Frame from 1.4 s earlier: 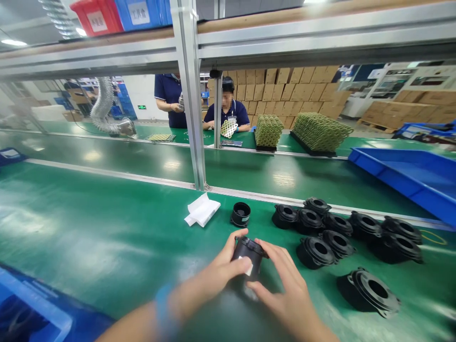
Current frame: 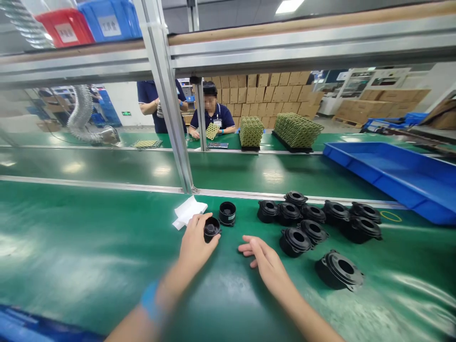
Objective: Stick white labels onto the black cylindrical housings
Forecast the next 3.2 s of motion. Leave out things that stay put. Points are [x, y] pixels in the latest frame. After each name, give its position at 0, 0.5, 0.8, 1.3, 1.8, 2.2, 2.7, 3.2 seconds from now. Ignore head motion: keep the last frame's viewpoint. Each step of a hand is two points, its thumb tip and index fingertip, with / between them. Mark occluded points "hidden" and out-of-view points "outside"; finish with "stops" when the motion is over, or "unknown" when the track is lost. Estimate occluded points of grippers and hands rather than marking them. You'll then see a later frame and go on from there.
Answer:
black cylindrical housing: [211, 229] [216, 213] stops
white label sheet: [189, 211] [189, 211] [189, 211] [188, 205] [236, 255] [238, 259] [240, 254] [233, 249]
left hand: [216, 233]/[214, 215] [218, 220]/[212, 202] [205, 212]/[197, 197] [186, 216]/[188, 215] [229, 259]/[234, 254] [236, 261]/[234, 265] [236, 254]/[237, 258] [236, 249]/[228, 261]
right hand: [252, 238]/[242, 239] [242, 248]/[234, 257] [240, 250]/[235, 263] [235, 257]/[232, 270] [242, 255]/[243, 263] [242, 264]/[240, 269] [248, 255]/[246, 263] [251, 255]/[249, 261]

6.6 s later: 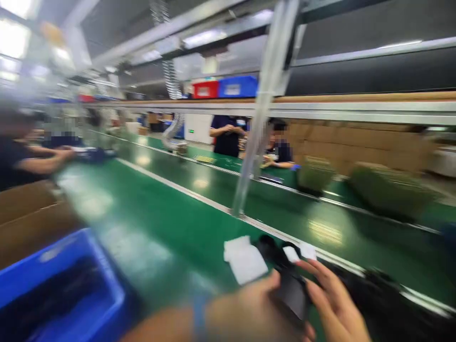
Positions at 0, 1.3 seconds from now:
black cylindrical housing: [291, 296] [309, 331]
small white label: [291, 254] [300, 286]
small white label: [308, 251] [310, 273]
left hand: [271, 271]/[321, 337] [291, 298]/outside
right hand: [318, 287]/[314, 269] [313, 294]/[310, 283]

